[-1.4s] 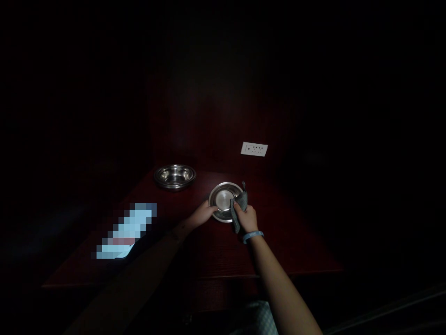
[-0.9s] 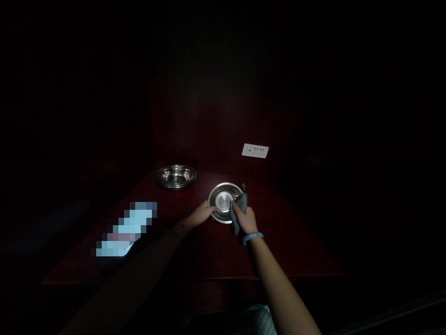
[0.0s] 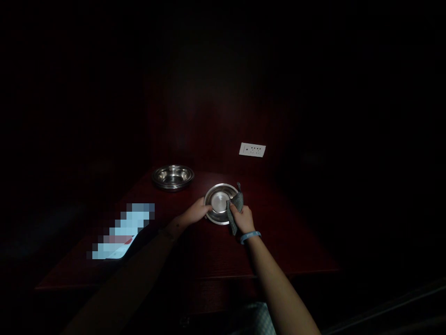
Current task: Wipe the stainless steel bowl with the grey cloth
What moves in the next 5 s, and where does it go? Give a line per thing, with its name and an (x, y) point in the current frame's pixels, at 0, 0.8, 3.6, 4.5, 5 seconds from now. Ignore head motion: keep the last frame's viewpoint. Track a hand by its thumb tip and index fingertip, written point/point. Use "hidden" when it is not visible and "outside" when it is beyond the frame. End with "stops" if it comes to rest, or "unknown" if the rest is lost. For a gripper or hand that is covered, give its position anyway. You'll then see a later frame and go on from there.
left hand: (214, 209)/(216, 206) (220, 204)/(220, 197) (218, 206)/(219, 194) stops

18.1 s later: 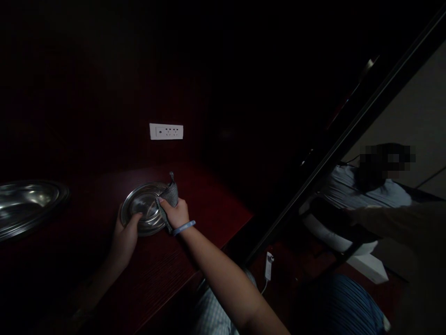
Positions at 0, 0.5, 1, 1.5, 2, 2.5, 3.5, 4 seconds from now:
small stainless steel bowl: (145, 209) (145, 209) (147, 207) (149, 208) (137, 229) (131, 232) (137, 227) (139, 227)
grey cloth: (169, 197) (169, 197) (170, 197) (170, 198) (165, 208) (160, 216) (164, 216) (164, 216)
left hand: (142, 210)/(134, 202) (142, 209)/(134, 201) (139, 209)/(132, 201) (141, 208)/(134, 198) (127, 238)/(119, 225) (111, 245)/(110, 229) (125, 241)/(116, 224) (121, 241)/(117, 223)
right hand: (159, 198)/(160, 202) (159, 199)/(161, 202) (162, 201)/(162, 201) (163, 200)/(164, 202) (156, 213)/(158, 213) (150, 223)/(150, 221) (153, 222)/(156, 219) (155, 222)/(158, 218)

